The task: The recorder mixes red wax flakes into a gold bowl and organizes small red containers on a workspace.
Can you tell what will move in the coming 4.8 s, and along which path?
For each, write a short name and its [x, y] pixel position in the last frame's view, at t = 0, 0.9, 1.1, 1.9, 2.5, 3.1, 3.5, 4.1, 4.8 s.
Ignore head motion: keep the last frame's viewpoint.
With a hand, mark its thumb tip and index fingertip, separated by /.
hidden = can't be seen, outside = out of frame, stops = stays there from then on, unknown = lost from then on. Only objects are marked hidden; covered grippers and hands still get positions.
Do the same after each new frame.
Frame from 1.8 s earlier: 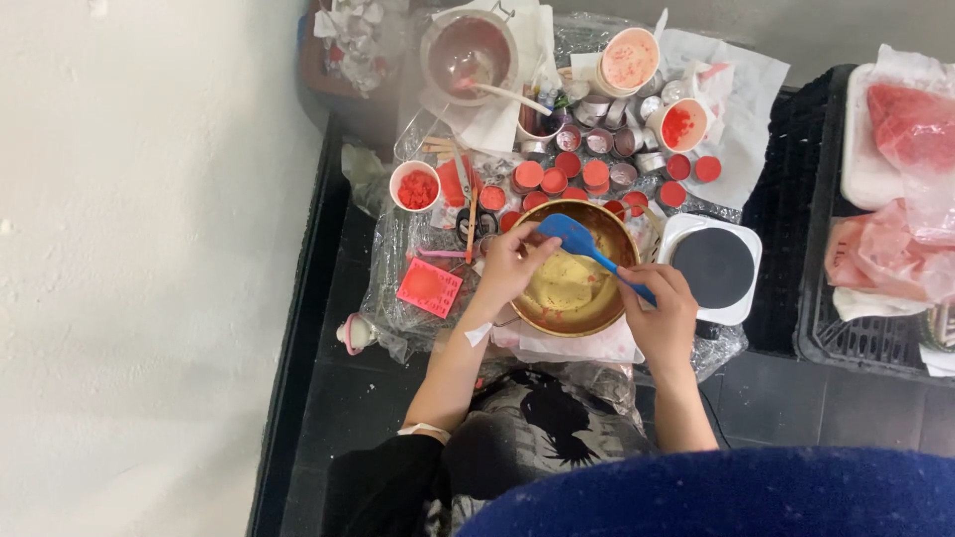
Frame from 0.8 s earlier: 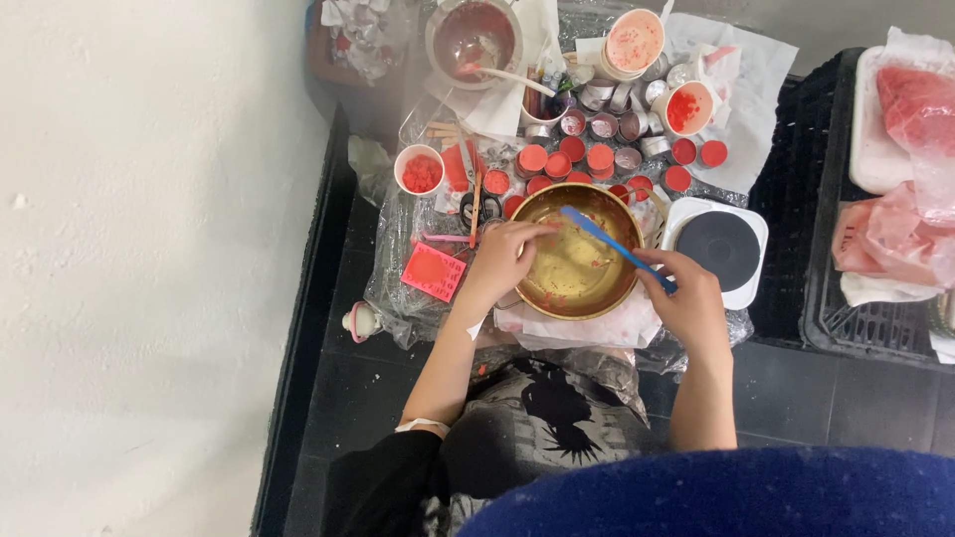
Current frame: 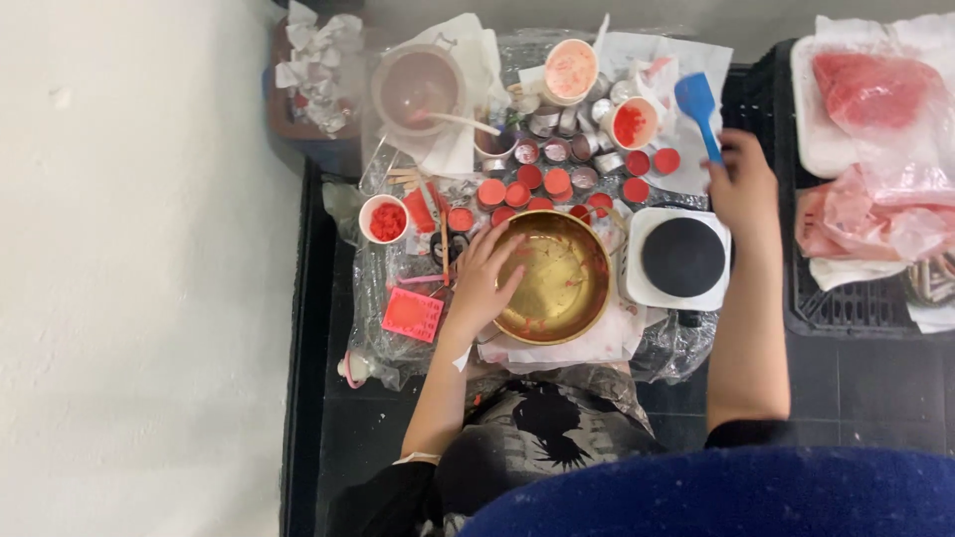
blue silicone spatula: [703, 119] [638, 94] [638, 94] [638, 94] [638, 94] [638, 97] [661, 94] [529, 263] [569, 261]
white paper cup with red wax flakes: [633, 122] [623, 121] [619, 114] [525, 262] [530, 255] [511, 256] [503, 249] [504, 256] [523, 252]
left hand: [521, 271]/[520, 237] [504, 265]/[502, 239] [497, 268]/[495, 241] [527, 293]/[523, 223] [534, 278]/[508, 222] [502, 263]/[501, 230] [483, 250]/[493, 227] [491, 253]/[506, 227] [516, 267]/[516, 224]
right hand: [711, 163]/[720, 137] [636, 154]/[628, 134] [629, 141]/[630, 130] [566, 277]/[572, 246] [561, 287]/[547, 275] [653, 137]/[662, 122] [682, 146]/[684, 129] [583, 308]/[572, 281] [587, 308]/[576, 283]

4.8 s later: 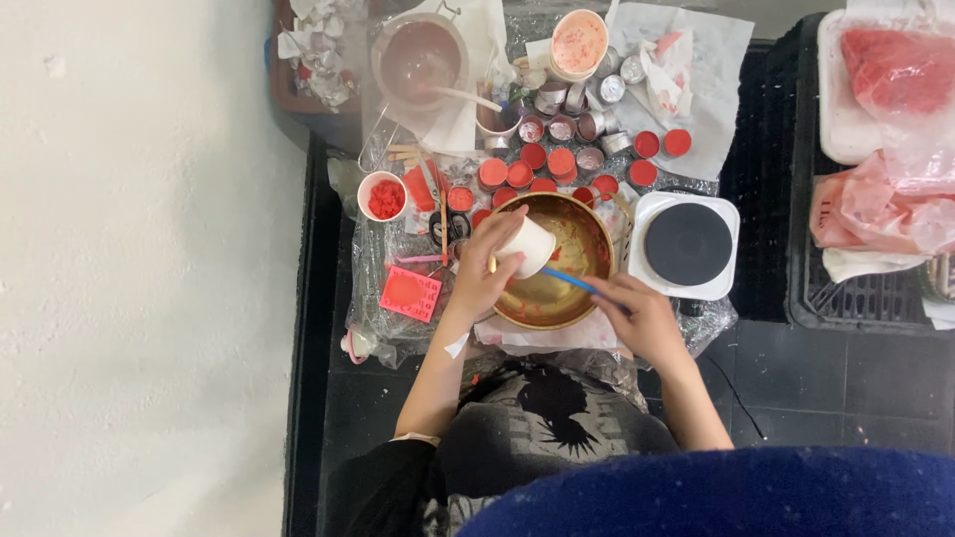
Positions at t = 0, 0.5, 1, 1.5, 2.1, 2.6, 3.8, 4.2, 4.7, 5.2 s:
blue silicone spatula: [563, 277] [584, 259] [563, 272] [551, 275] [578, 250] [564, 281] [600, 222] [567, 242] [522, 211] [416, 119]
white paper cup with red wax flakes: [525, 246] [534, 244] [524, 242] [523, 244] [508, 229] [518, 239] [531, 263] [485, 233] [427, 226] [453, 234]
left hand: [520, 258]/[521, 214] [525, 248]/[527, 206] [514, 246]/[516, 203] [515, 255]/[518, 208] [478, 218]/[501, 197] [501, 235]/[513, 203] [542, 288]/[525, 242] [487, 244]/[465, 210] [397, 233]/[405, 213] [424, 237]/[440, 217]
right hand: [592, 302]/[581, 276] [616, 295]/[606, 267] [600, 291]/[591, 265] [591, 300]/[578, 273] [617, 292]/[606, 266] [588, 304]/[577, 283] [555, 287]/[583, 280] [571, 292]/[588, 290] [558, 255]/[556, 233] [444, 125]/[426, 135]

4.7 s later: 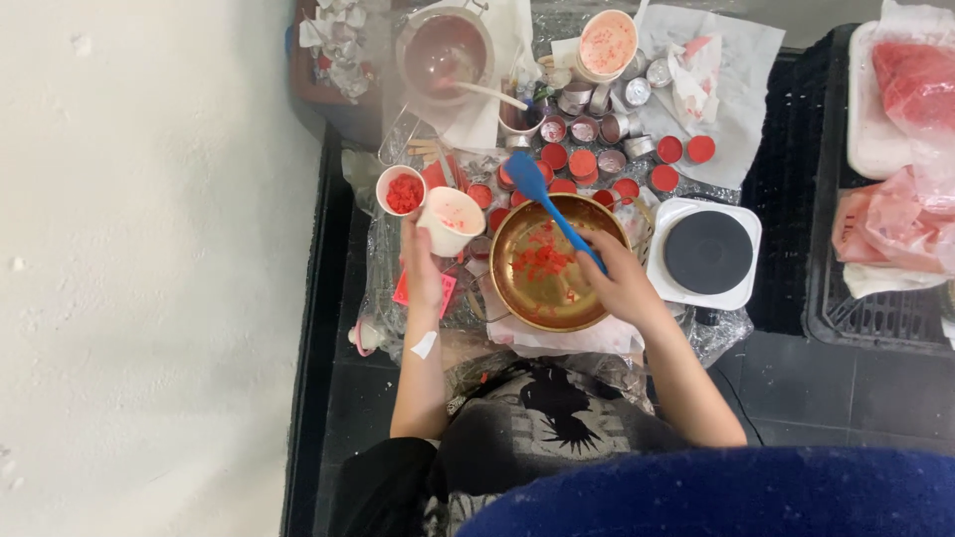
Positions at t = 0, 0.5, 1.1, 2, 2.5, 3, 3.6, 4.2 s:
blue silicone spatula: [552, 210] [443, 113] [482, 95] stops
white paper cup with red wax flakes: [451, 221] [475, 231] [482, 220] [687, 125] [669, 130] [674, 97] stops
clear zip bag of red wax flakes: [916, 101] [916, 101] [916, 101] [916, 101] [916, 101] [916, 101] outside outside
left hand: [419, 226]/[427, 207] [444, 233]/[461, 213] [457, 225]/[467, 209] [589, 263]/[585, 228] [620, 256]/[612, 217] [794, 252]/[804, 227] [854, 206]/[854, 163] [747, 131]/[762, 139]
right hand: [580, 256]/[579, 235] [472, 120]/[453, 130] [506, 162]/[509, 125] [658, 147]/[688, 91] [637, 153]/[670, 97] outside outside outside

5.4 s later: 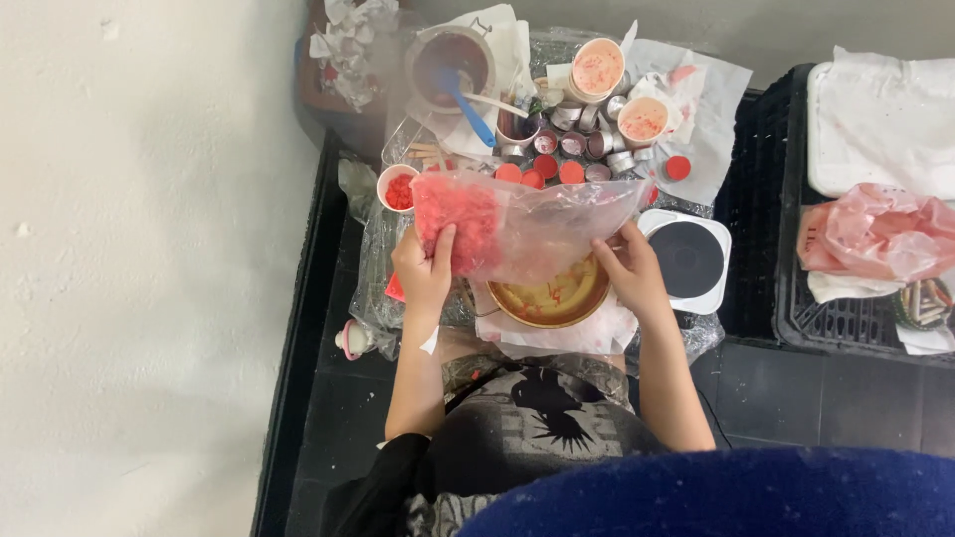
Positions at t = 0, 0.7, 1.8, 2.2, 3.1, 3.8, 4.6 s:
clear zip bag of red wax flakes: [522, 227] [516, 219] [488, 208] [489, 213] [505, 223] [515, 224] [503, 208]
left hand: [446, 224]/[437, 214] [449, 221]/[427, 209] [429, 211]/[402, 204] [428, 220]/[394, 205] [451, 226]/[421, 217] [461, 227]/[428, 217] [445, 212]/[412, 205]
right hand: [597, 242]/[600, 222] [583, 246]/[566, 244] [573, 251]/[565, 237] [582, 246]/[577, 228] [565, 264]/[553, 246] [574, 265]/[571, 241] [568, 250]/[567, 229]

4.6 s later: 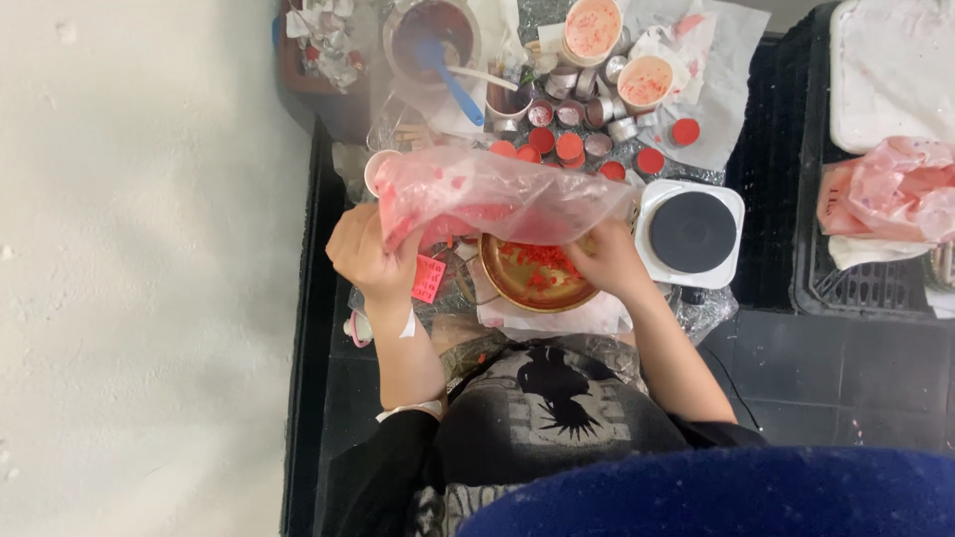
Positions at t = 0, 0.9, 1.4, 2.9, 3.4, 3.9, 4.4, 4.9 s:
clear zip bag of red wax flakes: [497, 197] [453, 180] [460, 158] [497, 152] [522, 135] [565, 129] [566, 134] [526, 127]
left hand: [432, 206]/[396, 201] [361, 185]/[345, 174] [368, 212]/[374, 201] [403, 219]/[404, 200] [449, 206]/[459, 188] [482, 219]/[500, 203] [496, 206]/[538, 192] [455, 196]/[454, 177]
right hand: [572, 234]/[570, 211] [576, 211]/[562, 185] [604, 231]/[568, 184] [613, 200]/[604, 187] [626, 168]/[621, 145] [671, 148]/[669, 125] [662, 170]/[660, 139] [628, 191]/[638, 197]

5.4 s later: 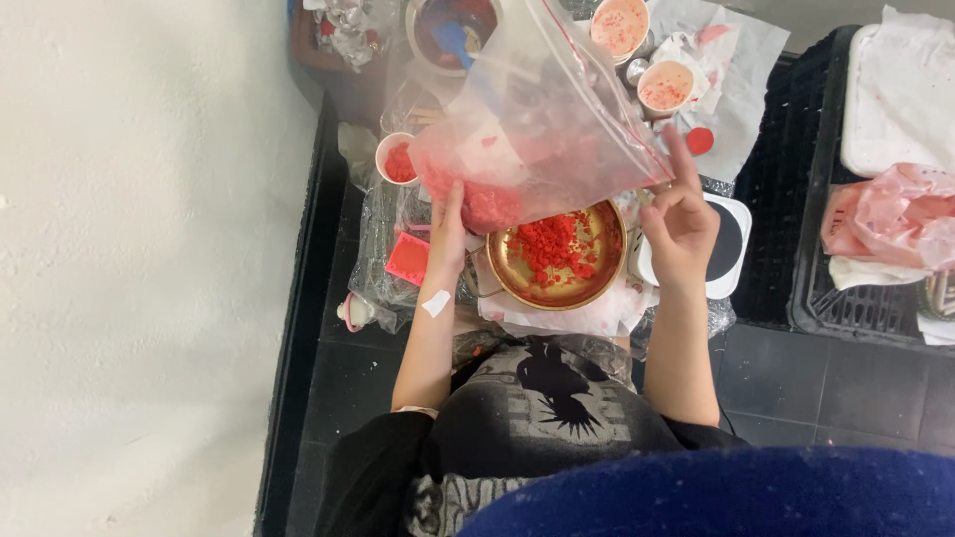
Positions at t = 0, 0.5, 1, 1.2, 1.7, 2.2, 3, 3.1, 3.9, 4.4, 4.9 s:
clear zip bag of red wax flakes: [534, 125] [532, 126] [533, 127] [542, 122] [666, 101] [804, 130] [644, 150] [613, 153] [520, 191] [512, 206] [502, 196]
left hand: [456, 185]/[449, 165] [455, 188]/[453, 169] [456, 182]/[460, 164] [458, 182]/[463, 162] [504, 196]/[514, 178] [501, 218]/[494, 192] [505, 228]/[510, 197] [484, 219]/[497, 191] [431, 201]/[410, 167] [436, 201]/[409, 169] [408, 194]/[383, 164]
right hand: [642, 205]/[652, 217] [636, 206]/[646, 213] [600, 215]/[612, 191] [573, 228]/[586, 177] [605, 206]/[636, 164] [737, 205]/[796, 182] [578, 252]/[601, 217] [562, 255]/[582, 221] [610, 231]/[607, 207] [579, 242]/[575, 213] [582, 235]/[580, 204]

